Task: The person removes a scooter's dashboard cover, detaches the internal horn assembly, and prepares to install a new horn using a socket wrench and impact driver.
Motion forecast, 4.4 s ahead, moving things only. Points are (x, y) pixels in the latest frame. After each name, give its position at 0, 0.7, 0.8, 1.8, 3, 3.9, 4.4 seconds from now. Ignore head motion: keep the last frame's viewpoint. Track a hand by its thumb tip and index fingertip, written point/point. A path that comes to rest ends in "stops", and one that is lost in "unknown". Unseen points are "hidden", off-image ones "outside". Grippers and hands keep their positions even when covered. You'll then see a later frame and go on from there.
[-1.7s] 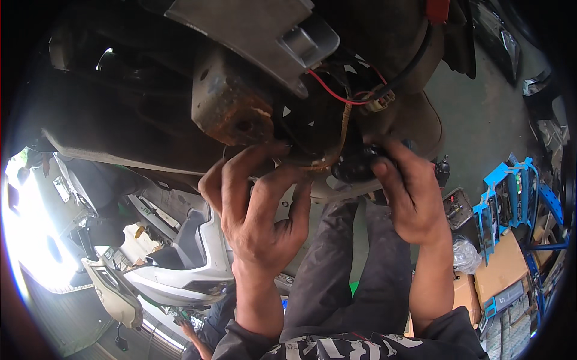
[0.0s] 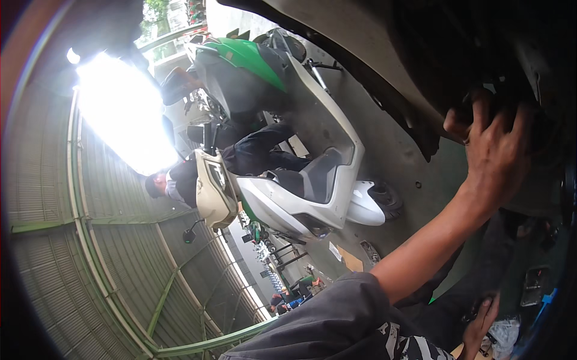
chrome socket extension bar: hidden (512, 266) (520, 254) (544, 134) (548, 133) (550, 158) (557, 168)
left hand: (514, 135)/(519, 101) (515, 119)/(500, 83) (516, 119)/(502, 82) (523, 132)/(515, 85) (530, 130)/(520, 90) (550, 145)/(562, 177) (528, 187)/(540, 199)
right hand: (491, 295)/(483, 296) (511, 267)/(511, 248) (518, 257)/(518, 236) unknown

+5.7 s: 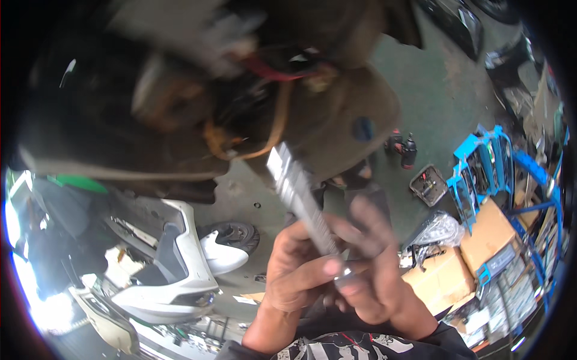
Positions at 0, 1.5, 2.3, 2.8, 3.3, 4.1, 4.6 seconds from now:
black round horn: (252, 112) (252, 112) (252, 112) (252, 112) (252, 112) (252, 112) (245, 101)
chrome socket extension bar: (308, 211) (381, 200) (363, 230) (331, 231) (305, 144) (358, 98) (378, 73)
black and red cordless impact driver: (403, 148) (449, 251) (433, 276) (406, 280) (438, 239) (441, 273) (444, 288)
left hand: (332, 255)/(350, 234) (329, 168)/(361, 175) (330, 195)/(348, 212) (307, 198)/(321, 211) (246, 117)/(310, 96) (256, 208)/(294, 170) (290, 97)/(302, 100)
right hand: (340, 281)/(355, 204) (438, 243)/(442, 230) (398, 288)/(397, 272) (412, 252)/(398, 237) (409, 220)/(404, 197) (379, 262)/(386, 215) (379, 284)/(390, 260)

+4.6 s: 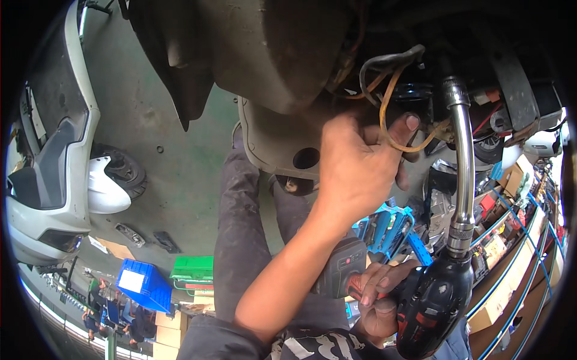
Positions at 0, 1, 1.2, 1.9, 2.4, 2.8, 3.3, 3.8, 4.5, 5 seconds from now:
chrome socket extension bar: (463, 164) (467, 174) (467, 173) (463, 173) (455, 169) (412, 140) (499, 282) (378, 193) (348, 159) (356, 165)
black and red cordless impact driver: (433, 304) (434, 306) (434, 307) (422, 309) (419, 304) (395, 285) (429, 315) (346, 200) (328, 173) (336, 185)
left hand: (411, 118)/(394, 119) (398, 101)/(394, 101) (398, 102)/(392, 102) (400, 98)/(399, 100) (397, 94)/(394, 93) (416, 188)/(418, 168) (403, 246)/(400, 235) (270, 246)/(254, 217) (246, 245)/(229, 217) (165, 188)/(173, 170)
right hand: (381, 301)/(383, 282) (378, 282)/(395, 272) (382, 293)/(394, 280) (457, 285)/(389, 266) (431, 291)/(396, 255) (441, 247)/(392, 212) (356, 317)/(406, 252) (329, 202)/(340, 193) (318, 182)/(332, 171) (312, 226)/(307, 222)

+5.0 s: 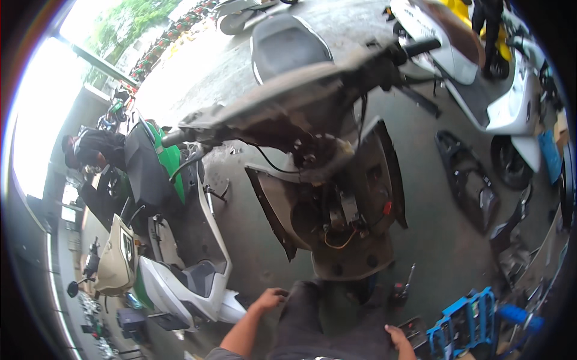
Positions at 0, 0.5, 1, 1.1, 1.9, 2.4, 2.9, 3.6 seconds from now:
left hand: (282, 299)/(288, 292) (284, 174)/(293, 178) (305, 170)/(320, 179) (297, 155)/(314, 164) (206, 152)/(226, 163) (394, 74)/(433, 69) (394, 65)/(431, 60) (392, 68)/(439, 63)
right hand: (384, 326)/(384, 327) (326, 352)/(328, 353) (283, 331)/(287, 332) (285, 316)/(287, 316) (227, 274)/(233, 280) (199, 153)/(206, 175) (199, 148)/(211, 164) (198, 149)/(203, 167)

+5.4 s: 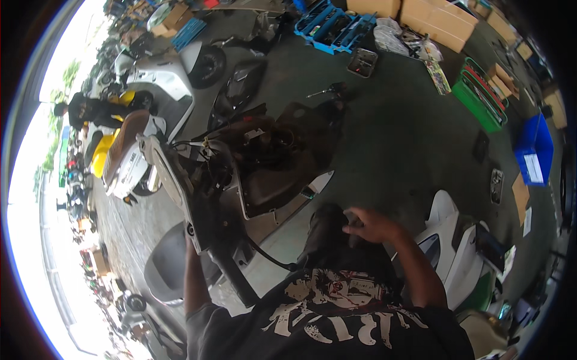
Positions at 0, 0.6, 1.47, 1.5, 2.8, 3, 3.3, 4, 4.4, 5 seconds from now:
black horn with metal bracket: hidden hidden (304, 173) (305, 172) (301, 170) (302, 168) (300, 168) (312, 171) (316, 176) (305, 171)
left hand: (211, 221)/(202, 210) (352, 247)/(348, 247) (306, 164)/(296, 184) (304, 162)/(297, 182) (303, 164)/(292, 173) (305, 162)/(294, 173) (301, 163)/(292, 168) (292, 164)/(302, 167) (301, 162)/(302, 171) (308, 168)/(292, 177)
right hand: (347, 229)/(349, 213) (323, 161)/(316, 151) (317, 166)/(311, 171) (320, 165)/(313, 172) (317, 156)/(312, 153) (323, 161)/(317, 161) (335, 169)/(325, 168) (315, 162)/(314, 164) (312, 173)/(312, 180) (338, 159)/(330, 162)

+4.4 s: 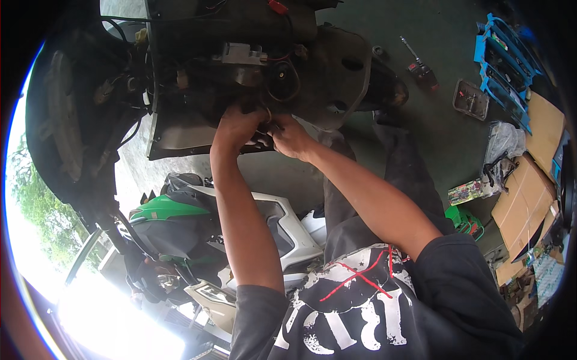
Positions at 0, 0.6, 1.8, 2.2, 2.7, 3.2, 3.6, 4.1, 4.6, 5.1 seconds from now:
black horn with metal bracket: (263, 133) (263, 112) (284, 111) (298, 110) (296, 108) (296, 109) (279, 101) (284, 106) (282, 108) (293, 107)
left hand: (264, 110)/(261, 108) (268, 114)/(246, 100) (70, 272)/(61, 243) (107, 224)/(102, 172) (110, 221)/(96, 160) unknown
right hand: (266, 123)/(258, 126) (302, 144)/(298, 127) (279, 93)/(274, 99) (293, 96)/(287, 101) (295, 95)/(294, 99) (290, 93)/(288, 99) (283, 89)/(290, 89) (279, 90)/(286, 91) (277, 92)/(280, 94) (288, 101)/(289, 99)

